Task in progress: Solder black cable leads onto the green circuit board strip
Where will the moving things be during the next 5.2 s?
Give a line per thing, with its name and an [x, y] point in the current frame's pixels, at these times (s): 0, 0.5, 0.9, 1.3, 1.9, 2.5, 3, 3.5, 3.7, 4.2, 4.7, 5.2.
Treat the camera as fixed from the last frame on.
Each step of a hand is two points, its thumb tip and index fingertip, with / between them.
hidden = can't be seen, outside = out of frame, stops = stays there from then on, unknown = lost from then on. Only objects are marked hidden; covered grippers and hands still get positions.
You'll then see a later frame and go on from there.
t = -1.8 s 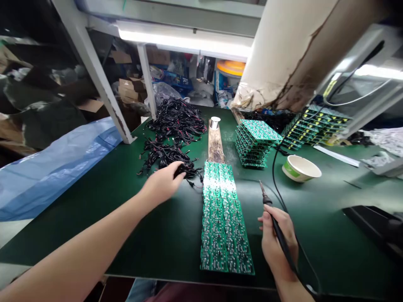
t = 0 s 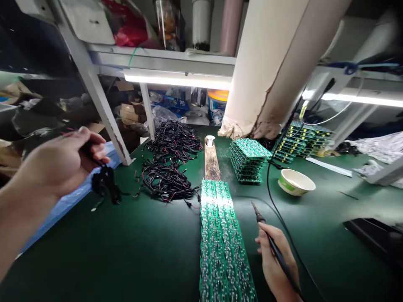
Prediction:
black soldering iron: [272, 243] [277, 247] [278, 248] [279, 248] [280, 253] [277, 247] [277, 250] [278, 252] [274, 245] [275, 244] [278, 244] [279, 245]
small bunch of black cables: [104, 178] [118, 208] [131, 225] [128, 229] [129, 215] [138, 219] [149, 186] [149, 202] [149, 208] [153, 205] [139, 199] [141, 226]
left hand: [96, 134]/[102, 149] [148, 184]/[137, 189] [132, 211]/[130, 211] [157, 195]/[153, 202] [162, 217]/[162, 222] [172, 188]/[166, 188] [150, 175]/[160, 175] unknown

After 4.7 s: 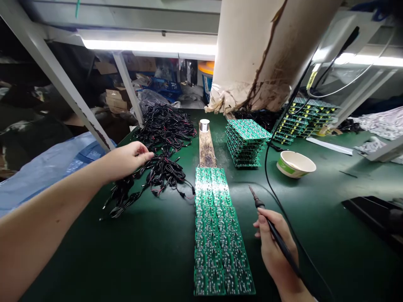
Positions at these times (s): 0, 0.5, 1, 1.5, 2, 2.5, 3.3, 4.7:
black soldering iron: [274, 231] [276, 232] [276, 236] [274, 234] [269, 234] [263, 246] [237, 201] [260, 288]
small bunch of black cables: [123, 195] [125, 224] [139, 238] [125, 223] [143, 176] [137, 225] [141, 225] [140, 236]
left hand: [155, 158]/[150, 160] [160, 199]/[156, 204] [135, 153]/[140, 152] [180, 226]/[176, 226] [171, 171]/[169, 175] [187, 241]/[189, 244] [195, 207]/[197, 207] [193, 233]/[195, 238]
right hand: [262, 221]/[258, 212] [262, 219]/[258, 211] [262, 220]/[259, 212] [261, 221]/[257, 213] [259, 219]/[254, 211] [246, 235]/[241, 227] [229, 202]/[228, 192] [242, 294]/[246, 272]

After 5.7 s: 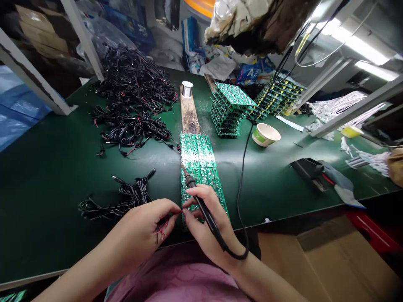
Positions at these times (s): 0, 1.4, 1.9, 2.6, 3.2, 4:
black soldering iron: [205, 210] [247, 232] [260, 257] [257, 262] [273, 250] [257, 250]
small bunch of black cables: [123, 200] [126, 206] stops
left hand: [174, 216]/[178, 220] [174, 225]/[174, 233] [176, 230]/[175, 236] [177, 230]/[175, 236] [176, 230]/[175, 236] [177, 224]/[176, 233]
right hand: [189, 214]/[187, 195] [220, 226]/[214, 215] [231, 246]/[227, 246] [225, 248]/[221, 249] [245, 237]/[239, 229] [226, 239]/[224, 240]

